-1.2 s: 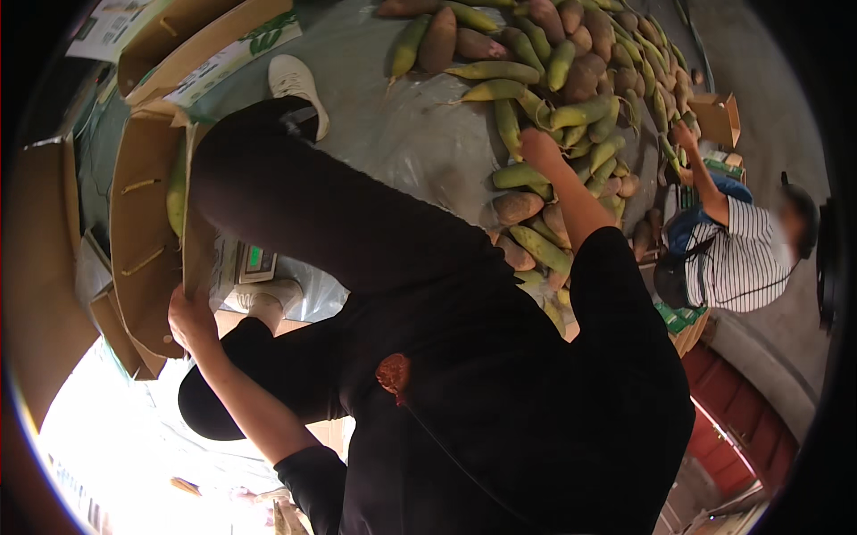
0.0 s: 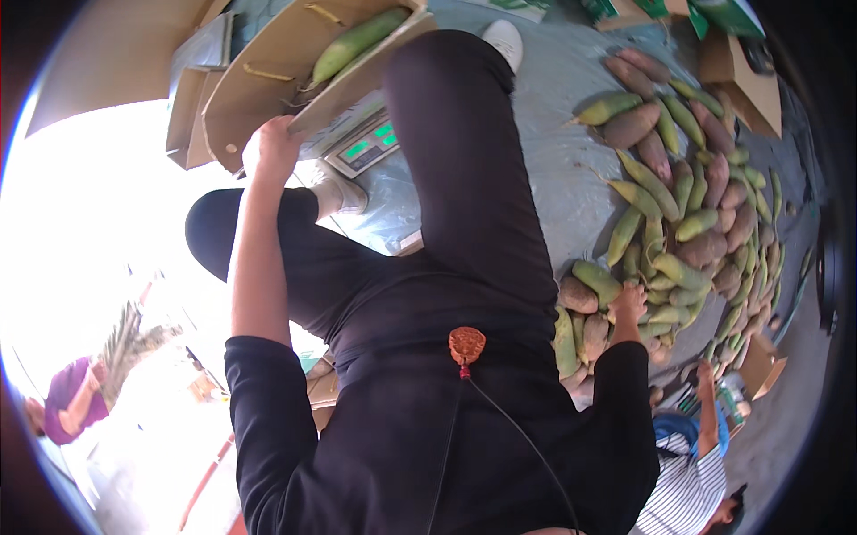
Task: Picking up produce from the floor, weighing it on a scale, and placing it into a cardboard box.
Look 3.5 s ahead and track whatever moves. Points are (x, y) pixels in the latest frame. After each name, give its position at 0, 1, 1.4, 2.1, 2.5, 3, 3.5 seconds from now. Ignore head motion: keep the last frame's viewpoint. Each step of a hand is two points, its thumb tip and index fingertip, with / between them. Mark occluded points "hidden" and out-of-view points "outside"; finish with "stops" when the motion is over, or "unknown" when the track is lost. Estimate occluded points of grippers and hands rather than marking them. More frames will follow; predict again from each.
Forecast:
green radish: (599, 282) (629, 220) outside (316, 86) (316, 86) hidden hidden
left hand: (306, 134)/(298, 125) (259, 147)/(242, 115) (243, 164)/(223, 139) (241, 165)/(225, 140) (235, 158)/(222, 137) (224, 150)/(215, 132) (233, 144)/(222, 125)
right hand: (618, 305)/(628, 284) (627, 259)/(635, 247) (542, 21)/outside (346, 14)/outside (589, 181)/(592, 170) (545, 303)/(547, 303) (565, 321)/(568, 319)

